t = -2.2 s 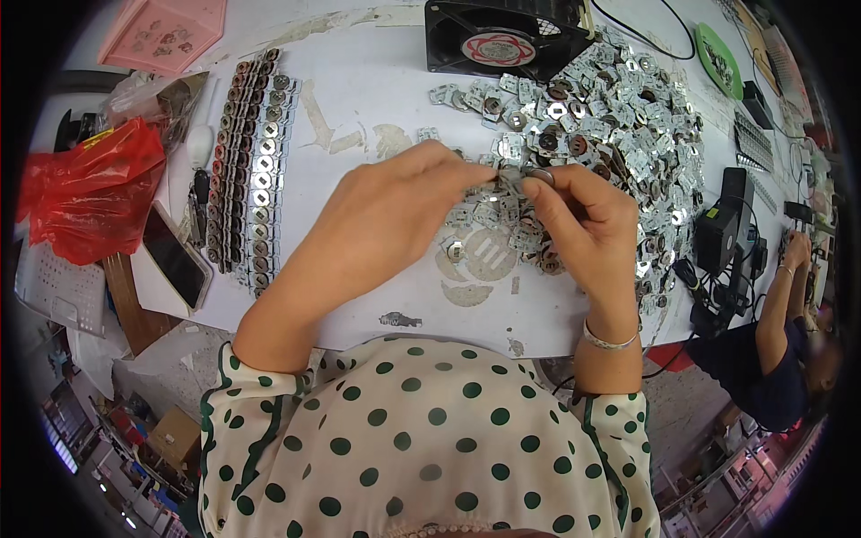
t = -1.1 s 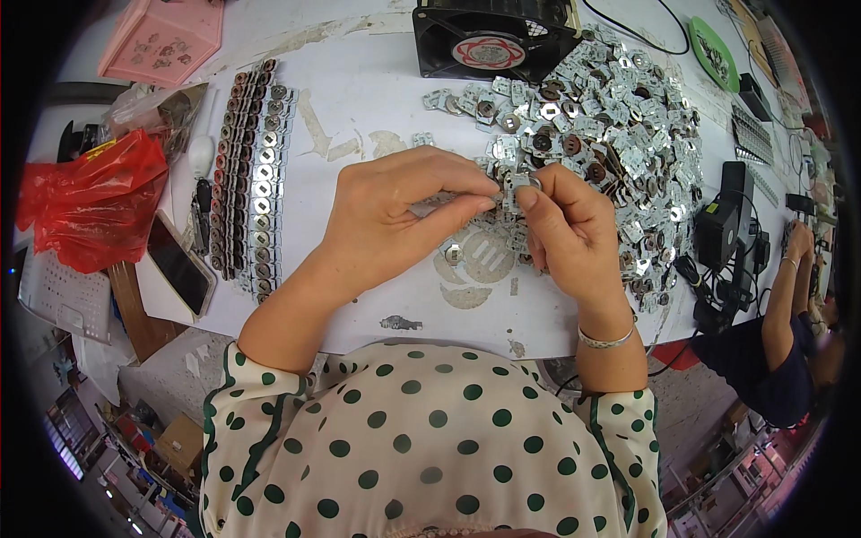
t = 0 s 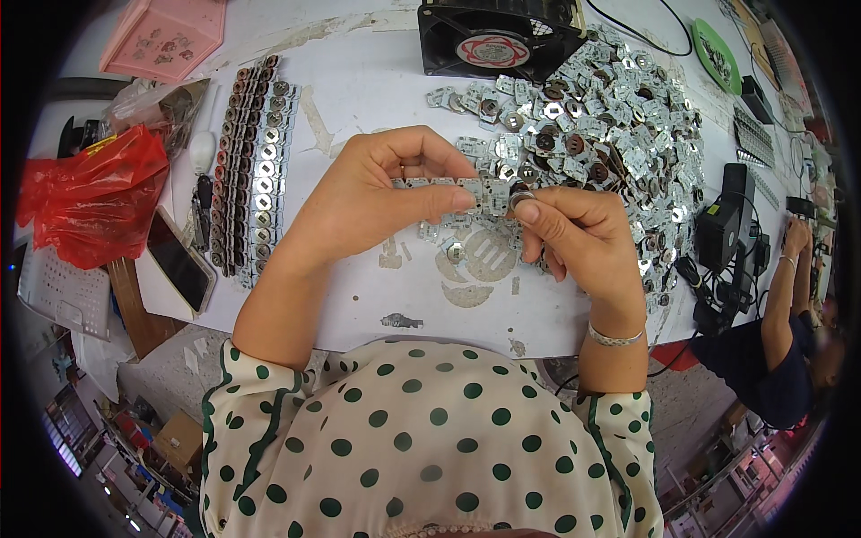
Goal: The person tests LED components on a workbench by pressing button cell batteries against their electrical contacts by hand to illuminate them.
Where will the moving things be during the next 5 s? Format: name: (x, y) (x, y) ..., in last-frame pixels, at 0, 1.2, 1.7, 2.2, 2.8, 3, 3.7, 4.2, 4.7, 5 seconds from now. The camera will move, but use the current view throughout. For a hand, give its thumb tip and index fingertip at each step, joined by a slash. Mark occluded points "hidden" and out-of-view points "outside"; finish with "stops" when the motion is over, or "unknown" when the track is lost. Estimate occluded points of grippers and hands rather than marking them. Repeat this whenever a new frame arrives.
strip of LED circuit boards: (455, 192) (499, 190) (504, 192) (460, 174) (479, 182) (502, 187) (489, 190) (477, 195) (498, 184) (510, 182)
button cell battery: (521, 196) (534, 180) (536, 180) (524, 177) (536, 180) (532, 183) (528, 183) (515, 199) (538, 177) (537, 181)
left hand: (468, 204)/(466, 177) (479, 197)/(485, 174) (485, 197)/(491, 177) (474, 183)/(474, 156) (482, 197)/(486, 171) (476, 195)/(484, 171) (481, 199)/(487, 174) (479, 202)/(473, 184) (484, 198)/(489, 169) (477, 192)/(484, 167)
right hand: (521, 210)/(513, 219) (531, 180)/(533, 216) (533, 184)/(532, 215) (523, 190)/(525, 194) (536, 180)/(533, 213) (530, 185)/(536, 218) (528, 191)/(525, 212) (518, 210)/(512, 219) (535, 180)/(534, 213) (534, 183)/(537, 220)

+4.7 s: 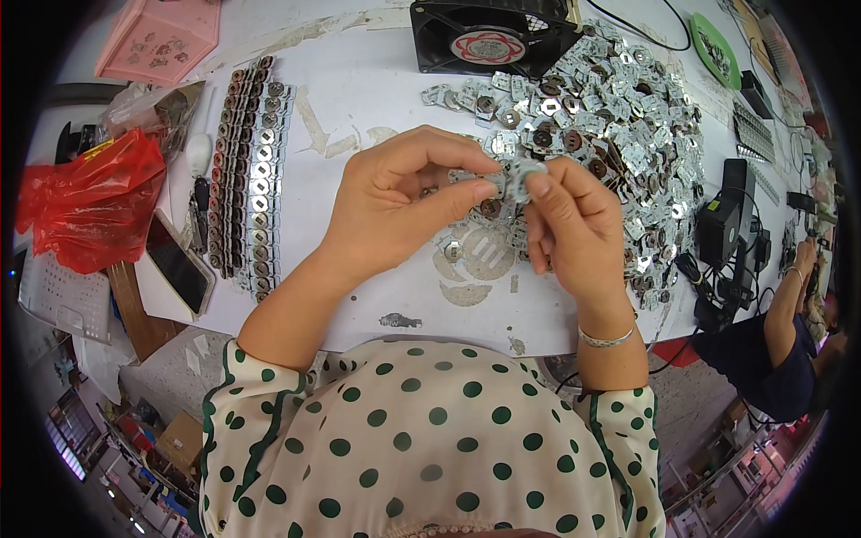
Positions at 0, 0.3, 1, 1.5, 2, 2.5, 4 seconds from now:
strip of LED circuit boards: (495, 182) (507, 180) (485, 180) (510, 178) (517, 178) (509, 179) (509, 179)
button cell battery: (535, 174) (534, 178) (517, 182) (535, 169) (537, 170) (526, 175) (528, 175)
right hand: (533, 177)/(532, 210) (532, 180)/(535, 217) (515, 197)/(511, 207) (533, 176)/(527, 208) (532, 175)/(529, 210) (526, 176)/(523, 210) (526, 180)/(520, 215)

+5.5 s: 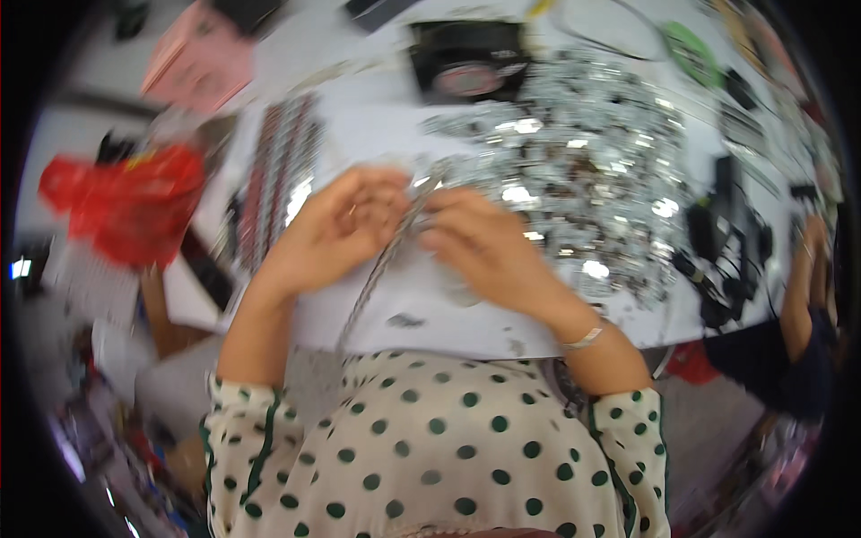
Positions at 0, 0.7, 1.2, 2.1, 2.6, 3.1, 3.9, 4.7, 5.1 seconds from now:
strip of LED circuit boards: (387, 253) (414, 213) (412, 231) (394, 199) (447, 194) (429, 208) (436, 197) (459, 191) (444, 180)
button cell battery: (422, 226) (453, 200) (434, 218) (493, 181) (470, 184) (457, 207) hidden hidden hidden
left hand: (387, 238)/(395, 176) (395, 213)/(401, 202) (406, 232)/(409, 232) (445, 200)/(454, 179) (437, 204)/(448, 185) (425, 212)/(420, 221) (424, 203)/(430, 191) (447, 203)/(459, 185) (420, 194)/(432, 176)
right hand: (429, 242)/(432, 235) (462, 212)/(467, 216) (441, 234)/(445, 242) (493, 185)/(493, 207) (479, 185)/(487, 200) (470, 220)/(480, 230) (465, 198)/(476, 214) (478, 191)/(487, 206) (483, 189)/(499, 194)

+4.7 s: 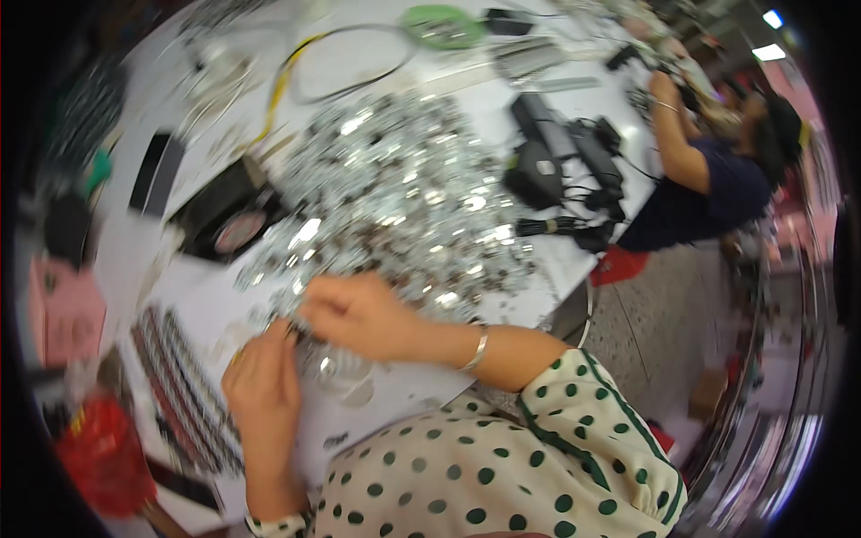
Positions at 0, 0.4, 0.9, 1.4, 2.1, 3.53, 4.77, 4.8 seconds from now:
strip of LED circuit boards: (289, 332) (278, 320) (271, 355) (272, 371) (288, 386) (280, 364) (270, 346) (264, 350)
button cell battery: hidden hidden (296, 338) (297, 352) (297, 372) (290, 352) (320, 308) (313, 313)
left hand: (290, 342)/(288, 323) (270, 343)/(269, 321) (273, 356)/(273, 361) (283, 368)/(281, 371) (287, 386)/(290, 390) (282, 369)/(283, 359) (283, 341)/(275, 320) (284, 340)/(277, 320)
right hand: (307, 314)/(325, 319) (310, 311)/(327, 302) (309, 348)/(322, 347) (310, 359)/(337, 355) (309, 383)/(324, 380) (305, 366)/(307, 351) (315, 320)/(326, 321) (314, 322)/(324, 323)

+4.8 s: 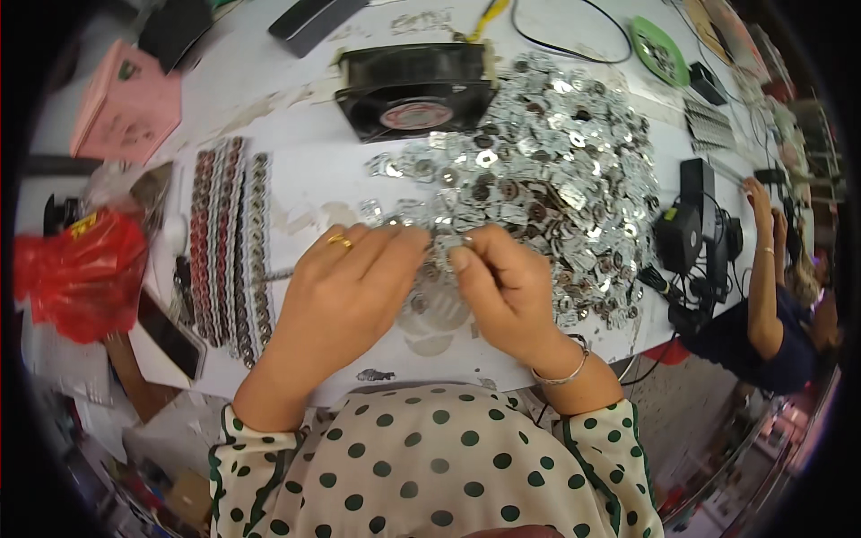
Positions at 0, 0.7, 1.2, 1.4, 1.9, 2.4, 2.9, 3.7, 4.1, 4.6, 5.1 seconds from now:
strip of LED circuit boards: (377, 258) (369, 256) (405, 241) (393, 263) (389, 321) (404, 272) (376, 254) (402, 230) (382, 286) (394, 281) (410, 263)
button cell battery: (457, 247) (467, 232) (461, 217) hidden hidden hidden (463, 233) (435, 266) (420, 283) hidden hidden
left hand: (405, 259)/(415, 234) (421, 249)/(422, 230) (384, 256)/(402, 226) (376, 266)/(391, 240) (379, 315)/(371, 322) (390, 278)/(394, 265) (412, 252)/(411, 233) (376, 250)/(383, 231) (383, 289)/(376, 285) (387, 295)/(377, 294) (387, 277)/(396, 259)
right hand: (455, 258)/(462, 264) (467, 239)/(466, 255) (459, 238)/(475, 236) (440, 273)/(451, 265) (419, 324)/(429, 328) (435, 273)/(452, 279) (459, 248)/(461, 260) (455, 241)/(474, 245) (432, 299)/(444, 299) (425, 297)/(438, 305) (434, 275)/(446, 275)

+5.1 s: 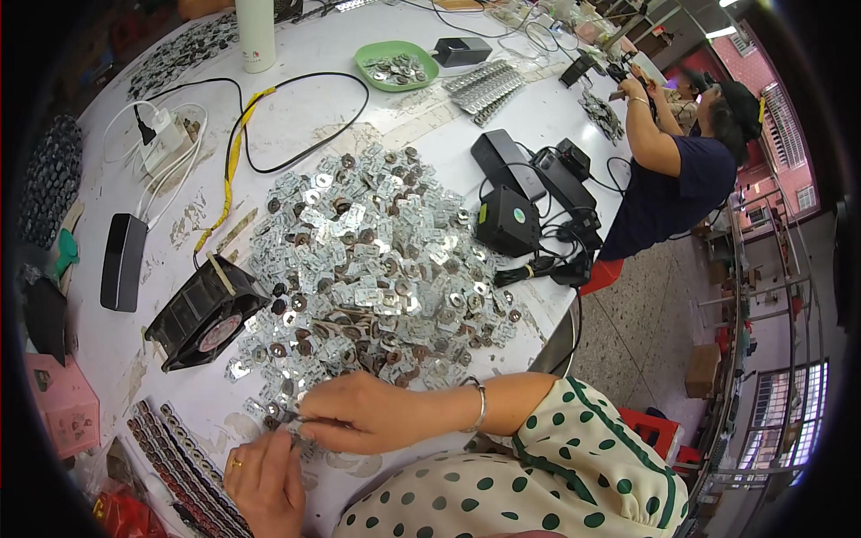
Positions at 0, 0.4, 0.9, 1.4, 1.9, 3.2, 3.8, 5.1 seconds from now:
strip of LED circuit boards: (292, 433) (295, 435) (295, 433) (294, 435) (268, 448) (285, 423) (294, 431) (300, 456)
button cell battery: hidden hidden hidden hidden (312, 392) (295, 398) (299, 407) hidden
left hand: (288, 450)/(282, 437) (293, 447)/(285, 428) (299, 452)/(290, 433) (291, 448)/(282, 431) (288, 427)/(275, 415) (294, 425)/(282, 406) (306, 433)/(290, 417) (299, 460)/(296, 451)
right hand: (312, 431)/(321, 424) (318, 439)/(313, 428) (316, 436)/(313, 424) (312, 439)/(316, 429) (314, 403)/(324, 411) (312, 406)/(311, 400) (316, 408)/(317, 400) (319, 445)/(316, 437)

